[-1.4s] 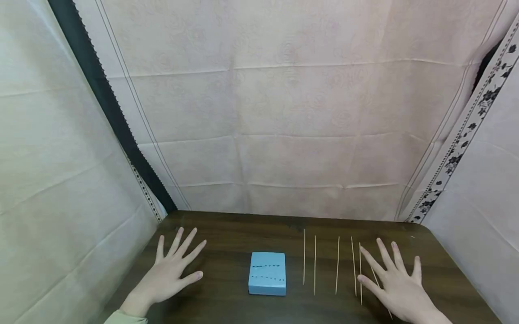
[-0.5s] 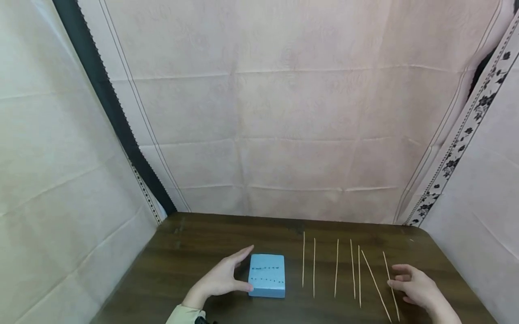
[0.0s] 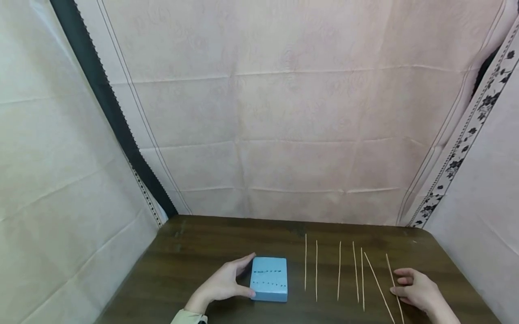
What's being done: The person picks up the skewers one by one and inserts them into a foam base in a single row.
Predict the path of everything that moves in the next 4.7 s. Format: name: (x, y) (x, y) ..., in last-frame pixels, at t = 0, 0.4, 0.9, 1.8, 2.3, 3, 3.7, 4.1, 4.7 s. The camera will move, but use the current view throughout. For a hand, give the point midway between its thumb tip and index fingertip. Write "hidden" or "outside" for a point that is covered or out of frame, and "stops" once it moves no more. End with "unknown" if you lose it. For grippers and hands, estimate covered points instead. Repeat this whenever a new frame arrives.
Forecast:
thin wooden skewer: (396, 289) (396, 291) (398, 292) (396, 284) (372, 263) (326, 241) (277, 247) (269, 254) (263, 259)
right hand: (391, 282) (392, 285) (397, 284) (393, 275) (365, 257) (321, 237) (268, 249) (261, 254) (255, 259)

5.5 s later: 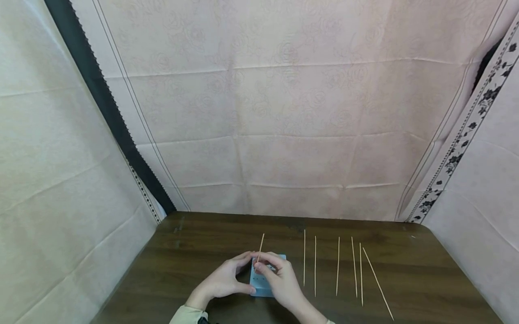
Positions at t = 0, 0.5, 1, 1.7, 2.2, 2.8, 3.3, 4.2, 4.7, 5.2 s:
right hand: (252, 260) (250, 262) (250, 266) (249, 269) (250, 270) (249, 270) (254, 269) (354, 265) (373, 269) (379, 274)

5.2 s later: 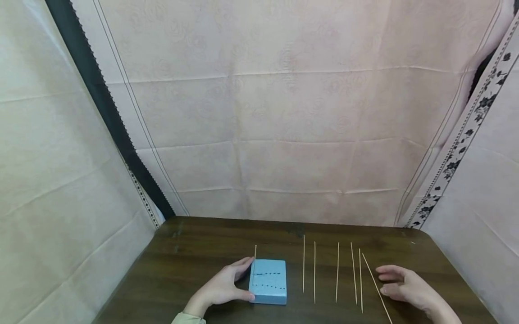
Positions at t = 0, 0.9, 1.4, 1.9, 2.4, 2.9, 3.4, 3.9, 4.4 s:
thin wooden skewer: (378, 290) (379, 291) (382, 288) (384, 284) (381, 269) (378, 261) (367, 256) (348, 251) (296, 244)
right hand: (378, 280) (375, 286) (379, 283) (381, 281) (376, 269) (373, 260) (361, 255) (341, 258) (287, 251)

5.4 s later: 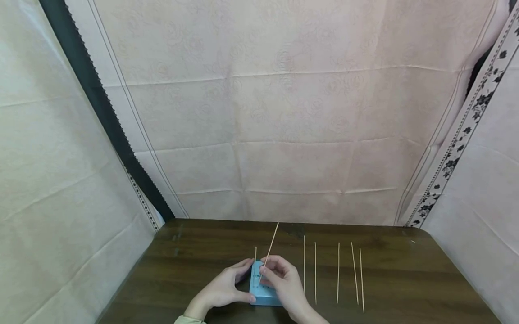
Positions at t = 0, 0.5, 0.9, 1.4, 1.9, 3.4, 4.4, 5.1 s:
thin wooden skewer: (268, 255) (264, 258) (262, 262) (261, 264) stops
right hand: (258, 264) (256, 267) (255, 271) (254, 275) (253, 275) (253, 280) stops

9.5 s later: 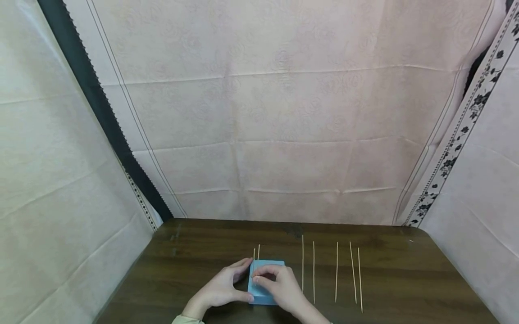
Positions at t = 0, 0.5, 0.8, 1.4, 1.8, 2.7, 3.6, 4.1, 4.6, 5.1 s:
right hand: (251, 277) (250, 277) (250, 278) (269, 270) (305, 262) (355, 263) (356, 267) (357, 268) (358, 269) (363, 271)

